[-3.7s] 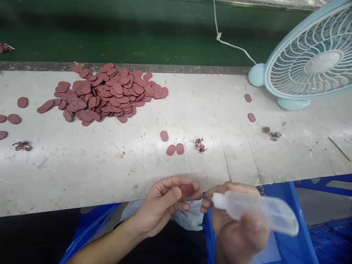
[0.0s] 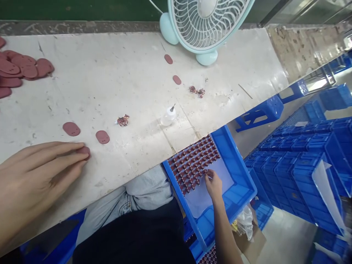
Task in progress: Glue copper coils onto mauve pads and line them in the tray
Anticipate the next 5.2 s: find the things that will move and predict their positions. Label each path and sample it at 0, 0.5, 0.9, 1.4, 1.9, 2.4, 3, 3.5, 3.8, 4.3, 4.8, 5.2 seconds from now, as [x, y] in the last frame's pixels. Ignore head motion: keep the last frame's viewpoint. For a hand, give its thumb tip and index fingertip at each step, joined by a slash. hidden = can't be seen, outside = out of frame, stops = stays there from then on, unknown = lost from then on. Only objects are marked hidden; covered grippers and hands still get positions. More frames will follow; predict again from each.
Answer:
clear glue bottle with needle tip: [167, 119] [167, 119] [167, 119] [167, 119] [167, 119] [167, 119] [167, 119] [157, 144] [153, 187] [161, 189] [145, 197] [123, 206]
mauve oval pad: [205, 175] [205, 174] [206, 166] hidden hidden hidden hidden hidden hidden hidden hidden hidden
mauve oval pad: hidden hidden hidden hidden hidden hidden [32, 204] [92, 192] [101, 192] [97, 196] [93, 198] [97, 195]
small copper coil: [206, 172] [205, 172] [206, 165] hidden hidden hidden hidden hidden hidden hidden hidden hidden
small copper coil: hidden hidden hidden hidden outside [102, 120] [137, 135] stops
right hand: [205, 173]/[207, 170] [204, 173]/[206, 170] [210, 169]/[212, 166] outside outside [108, 106]/[105, 112] [163, 128]/[148, 127] [156, 141]/[138, 142] [136, 195]/[133, 172] [145, 199]/[144, 174] [137, 203]/[138, 177] [123, 208]/[126, 182]

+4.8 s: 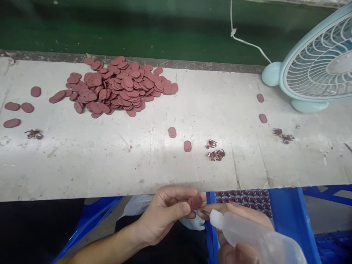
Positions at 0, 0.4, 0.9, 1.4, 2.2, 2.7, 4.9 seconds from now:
clear glue bottle with needle tip: [259, 239] [262, 244] [264, 176] [260, 160] stops
mauve oval pad: [195, 202] [196, 202] [192, 198] [180, 189] [182, 195] [186, 198] [238, 232]
small copper coil: [213, 155] [213, 155] [213, 155] [214, 156] [197, 200] [194, 198] [239, 229]
left hand: [192, 205]/[198, 194] [193, 205]/[197, 193] [188, 198]/[193, 188] [175, 190]/[179, 182] [178, 203]/[182, 188] [183, 206]/[182, 203] unknown
right hand: [239, 236]/[236, 208] [249, 241]/[236, 210] [276, 172]/[260, 160] [212, 167]/[215, 154] [195, 207]/[193, 197] [192, 209]/[189, 201] [237, 232]/[239, 230]

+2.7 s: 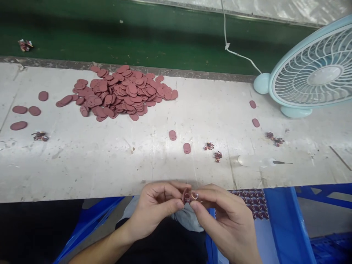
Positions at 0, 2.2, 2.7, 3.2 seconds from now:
mauve oval pad: [186, 195] [236, 234] [233, 238] [247, 229]
mauve oval pad: [187, 148] hidden hidden [174, 176]
small copper coil: [194, 196] [238, 231] [234, 235] [247, 227]
right hand: [192, 205]/[190, 197] [235, 234]/[238, 232] [229, 235]/[232, 234] [252, 232]/[249, 230]

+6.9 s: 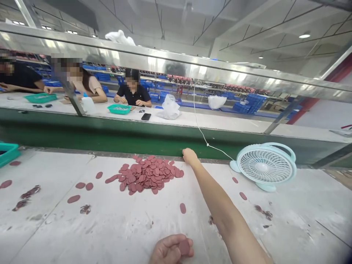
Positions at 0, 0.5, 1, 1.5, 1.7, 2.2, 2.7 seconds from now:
mauve oval pad: hidden [184, 251] [187, 258] outside outside outside outside
small copper coil: hidden hidden [224, 231] [222, 238] outside outside outside
pair of copper coils: hidden [207, 198] [214, 207] stops
right hand: [179, 153]/[181, 149] [208, 201]/[206, 195] [228, 233]/[226, 224] [229, 241]/[222, 233] outside/[223, 259] outside outside

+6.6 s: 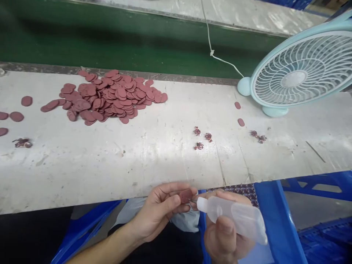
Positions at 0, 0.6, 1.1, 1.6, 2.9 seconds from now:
clear glue bottle with needle tip: hidden hidden [237, 224] [239, 218] [250, 160]
mauve oval pad: [185, 196] [183, 195] [182, 196] [181, 196] [166, 187]
small copper coil: [199, 146] [199, 146] [199, 146] [199, 146] [206, 162]
left hand: [182, 196]/[188, 187] [181, 196]/[187, 186] [179, 196]/[187, 187] [180, 196]/[186, 187] [164, 186]/[173, 178]

